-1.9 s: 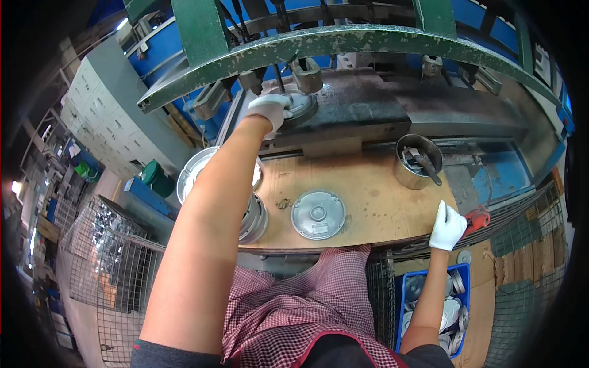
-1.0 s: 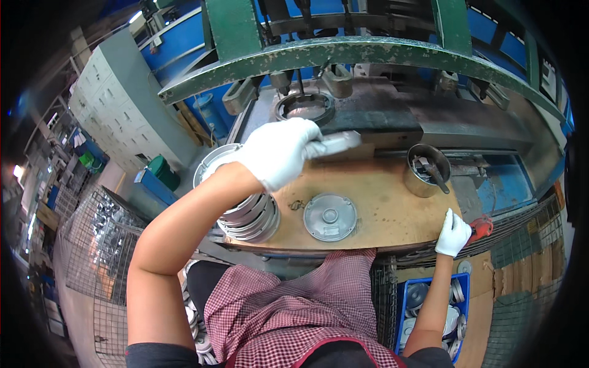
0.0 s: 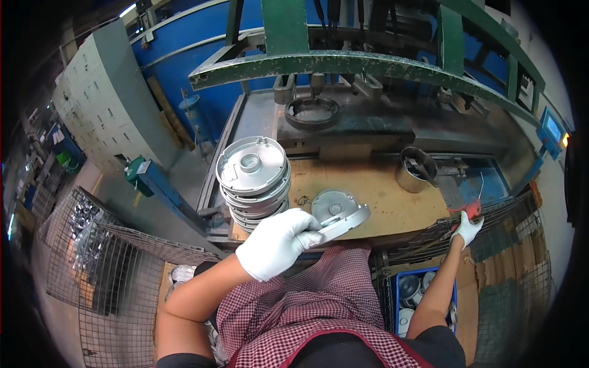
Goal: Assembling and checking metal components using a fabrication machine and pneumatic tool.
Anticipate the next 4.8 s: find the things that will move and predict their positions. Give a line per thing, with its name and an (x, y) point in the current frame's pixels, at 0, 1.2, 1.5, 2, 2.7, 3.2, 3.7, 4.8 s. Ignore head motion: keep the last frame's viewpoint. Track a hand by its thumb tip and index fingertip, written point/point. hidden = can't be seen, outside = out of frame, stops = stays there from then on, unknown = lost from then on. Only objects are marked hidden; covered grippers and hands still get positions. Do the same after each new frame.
round silver metal cover: (337, 224) (340, 149) (318, 112) (309, 109) (310, 112) (310, 113) (307, 110) (306, 109)
left hand: (315, 240)/(317, 231) (335, 158)/(330, 152) (322, 126)/(316, 122) (315, 119)/(310, 114) (311, 118)/(311, 113) (312, 116)/(309, 112) stops
right hand: (464, 212)/(479, 215) (465, 212)/(478, 215) (443, 202)/(446, 201) (438, 204)/(438, 204) stops

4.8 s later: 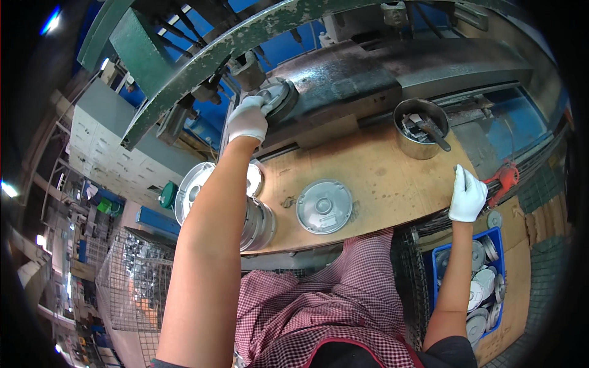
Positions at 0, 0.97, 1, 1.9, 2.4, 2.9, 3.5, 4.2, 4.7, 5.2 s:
round silver metal cover: (271, 98) (292, 176) (293, 178) stops
round silver metal cover: (324, 206) (324, 206) (324, 206) (324, 206) (324, 206) (324, 206) (324, 206) (324, 206) (341, 226) (340, 278)
round silver metal cover: (197, 191) (197, 191) (197, 191) (206, 184) (267, 104) (272, 101) (272, 102) (261, 101) stops
red air blow gun: (507, 178) (507, 178) (507, 178) (507, 178) (507, 178) (507, 178) (507, 178) (509, 180) (489, 210) (489, 210)
left hand: (269, 104)/(264, 103) (309, 206)/(302, 196) (310, 207)/(303, 195) (193, 215)/(188, 200) (272, 125)/(266, 118) (268, 114)/(265, 108) (272, 113)/(268, 107) (323, 244)/(310, 217) (333, 256)/(322, 243) (320, 316)/(309, 289)
right hand: (459, 171)/(460, 170) (463, 165)/(464, 164) (463, 166)/(464, 164) (464, 163)/(465, 167) (462, 168)/(462, 171) (462, 171)/(462, 171) (464, 171)/(463, 172) (501, 172)/(522, 170) (407, 231)/(397, 226) (380, 312)/(359, 267)

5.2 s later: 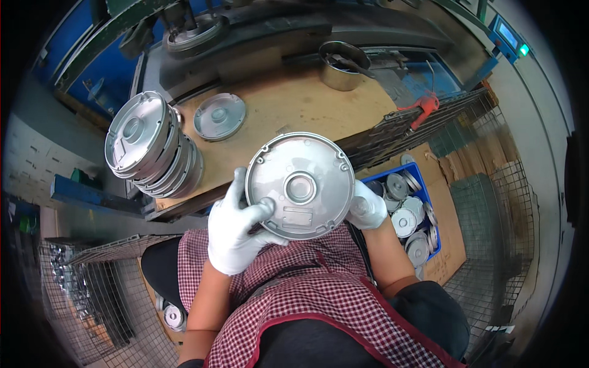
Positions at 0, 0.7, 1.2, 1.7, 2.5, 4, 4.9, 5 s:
round silver metal cover: (300, 187) (300, 186) (277, 125) (280, 122) (287, 136) hidden hidden hidden
red air blow gun: (428, 106) (428, 106) (428, 106) (430, 86) (442, 87) (424, 108) stops
dark-handled brush: (352, 64) (352, 64) (352, 64) (352, 64) (352, 64) (352, 64) (336, 29) (304, 20)
left hand: (287, 242)/(270, 208) (288, 245)/(268, 206) (278, 153)/(261, 141) (280, 151)/(263, 138) (280, 173)/(264, 150) (262, 145)/(257, 148) stops
right hand: (360, 204)/(311, 179) (362, 202)/(313, 179) (414, 111)/(422, 117) (426, 93)/(416, 96) (428, 86)/(437, 89) (364, 80)/(377, 72) (352, 48)/(358, 40) (321, 33)/(327, 24)

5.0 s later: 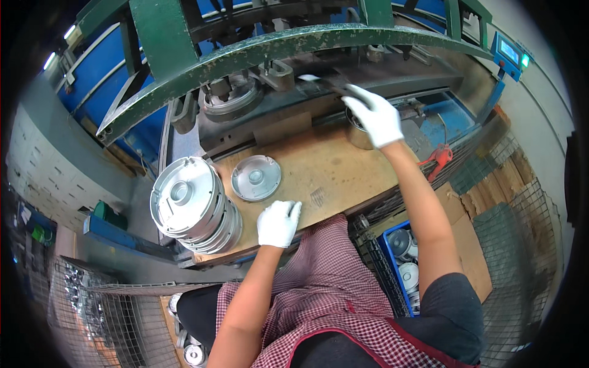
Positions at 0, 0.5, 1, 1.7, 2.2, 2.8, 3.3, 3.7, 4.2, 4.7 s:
dark-handled brush: (331, 86) (332, 59) (369, 119) (373, 123) stops
left hand: (298, 206)/(293, 208) (298, 209)/(294, 210) (297, 206)/(293, 207) (301, 214)/(295, 218) (308, 235)/(296, 218) (321, 250)/(317, 247) (318, 258)/(315, 256) (316, 265)/(314, 263) (315, 275)/(311, 272) (316, 274)/(312, 271)
right hand: (349, 101)/(352, 89) (338, 60)/(347, 59) (372, 109)/(378, 109) (404, 150)/(406, 147) (408, 133)/(410, 127) (406, 122)/(412, 117) unknown

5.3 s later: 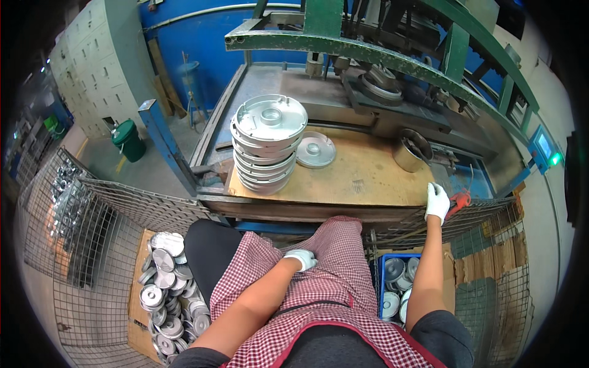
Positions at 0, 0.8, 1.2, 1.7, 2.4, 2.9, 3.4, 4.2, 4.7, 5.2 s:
dark-handled brush: (418, 152) (418, 152) (418, 152) (418, 152) (447, 107) (369, 69) (359, 77) (388, 120) (423, 147) (418, 152)
right hand: (431, 185)/(433, 185) (430, 185)/(432, 185) (430, 185)/(433, 185) (421, 166)/(442, 154) (449, 115)/(453, 119) (373, 75)/(382, 79) (365, 81)/(372, 84) (392, 130)/(397, 126) (430, 144)/(433, 143) (438, 178)/(440, 182)

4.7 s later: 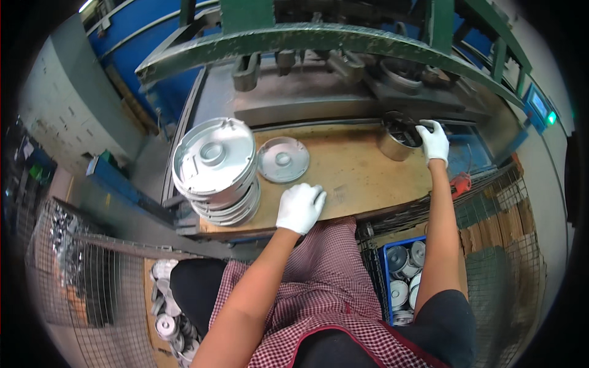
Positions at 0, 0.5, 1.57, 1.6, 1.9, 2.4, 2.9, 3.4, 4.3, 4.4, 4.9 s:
red air blow gun: (461, 183) (461, 183) (461, 183) (461, 183) (461, 183) (461, 183) (463, 180) (432, 94) (468, 164) (463, 180) (460, 184)
left hand: (322, 195)/(318, 193) (318, 191)/(313, 192) (312, 190)/(307, 192) (312, 189)/(307, 192) (313, 190)/(308, 191) (309, 189)/(304, 191) (308, 190)/(303, 190) (310, 189)/(304, 191) (316, 191)/(312, 181) (318, 200)/(316, 189) (191, 204)/(183, 187)
right hand: (418, 125)/(422, 122) (433, 162)/(434, 164) (431, 163)/(433, 164) (431, 163)/(433, 164) (433, 163)/(435, 165) (434, 167)/(440, 163) (452, 181)/(458, 189) (423, 100)/(434, 107) (456, 164)/(464, 167) (451, 180)/(464, 183) (378, 117)/(381, 110)

